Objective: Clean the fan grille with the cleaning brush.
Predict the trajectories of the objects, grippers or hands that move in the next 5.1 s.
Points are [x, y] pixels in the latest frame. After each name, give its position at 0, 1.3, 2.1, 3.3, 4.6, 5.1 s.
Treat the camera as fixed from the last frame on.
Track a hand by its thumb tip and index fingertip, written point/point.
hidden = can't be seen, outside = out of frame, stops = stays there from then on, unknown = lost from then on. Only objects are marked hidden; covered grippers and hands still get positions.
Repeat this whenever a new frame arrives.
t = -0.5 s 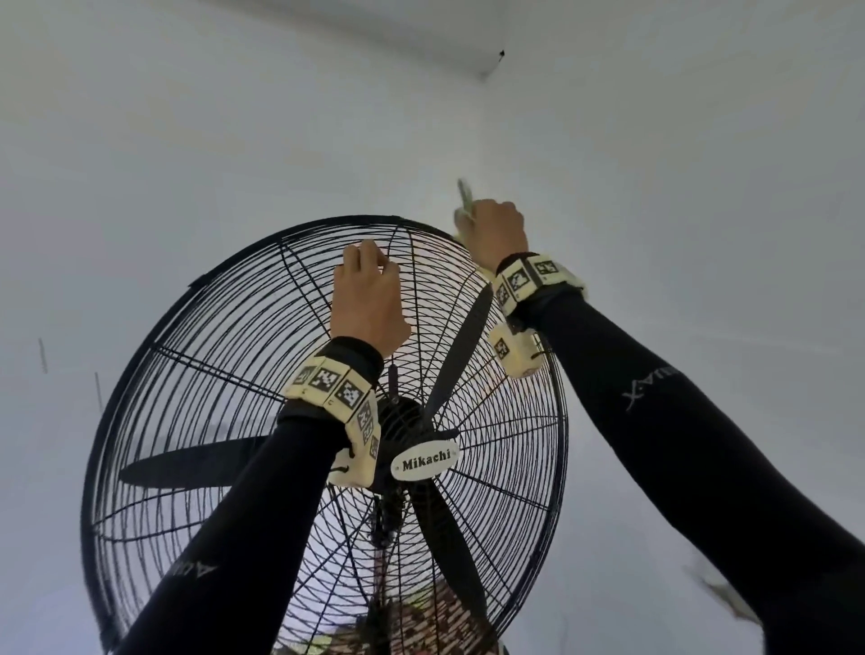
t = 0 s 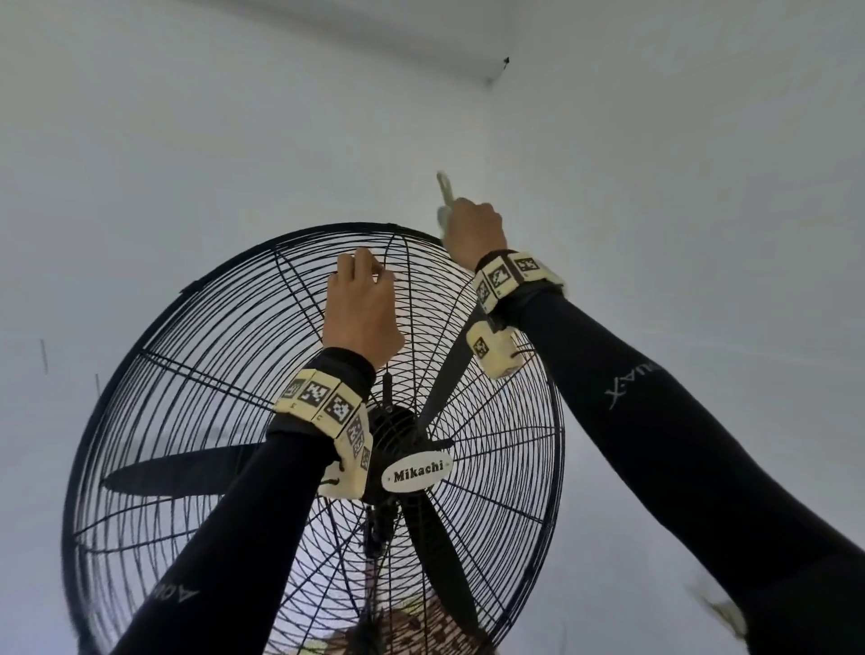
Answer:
pale green cleaning brush with yellow bristles: [447, 213] [434, 220] [443, 273] [450, 362] [454, 425] [482, 420]
left hand: [378, 325]/[380, 294] [387, 322]/[387, 283] [384, 323]/[380, 285] [382, 318]/[380, 281] [388, 365]/[327, 325] [400, 366]/[327, 319]
right hand: [450, 211]/[454, 217] [455, 196]/[450, 192] [452, 273]/[467, 267] [461, 348]/[478, 349] [461, 426]/[480, 424] [474, 442]/[481, 445]

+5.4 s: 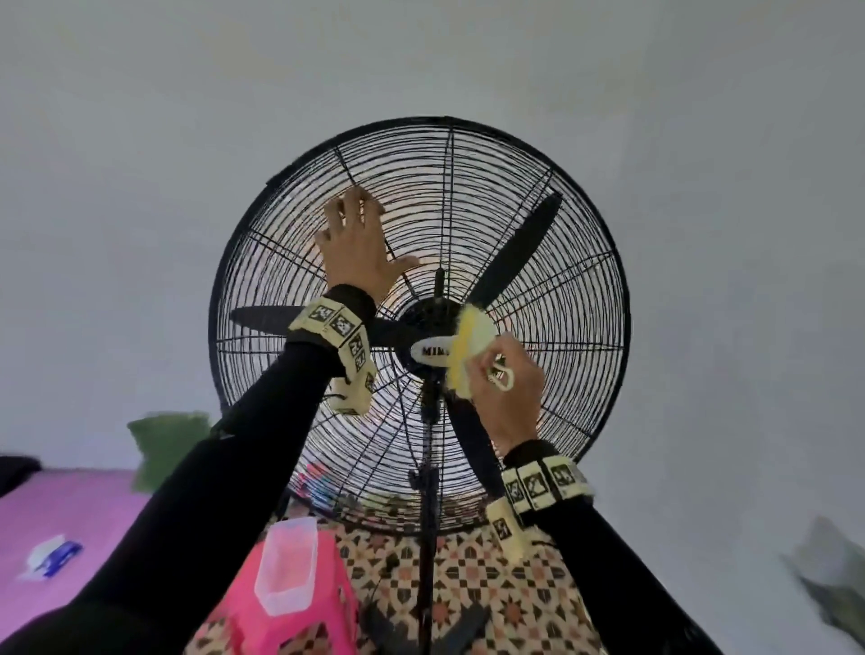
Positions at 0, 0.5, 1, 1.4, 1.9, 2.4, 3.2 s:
pale green cleaning brush with yellow bristles: [473, 348] [430, 330] [399, 340] [397, 339] [386, 409] [243, 557] [265, 540]
left hand: [415, 259]/[372, 211] [288, 287]/[228, 247] [279, 298]/[231, 278] [274, 303]/[222, 281] [255, 381]/[229, 365] [228, 566]/[250, 584] [230, 551]/[233, 543]
right hand: [472, 360]/[481, 365] [427, 339]/[428, 343] [410, 338]/[407, 340] [407, 351]/[401, 353] [394, 409]/[396, 426] [227, 596]/[231, 595] [262, 558]/[265, 552]

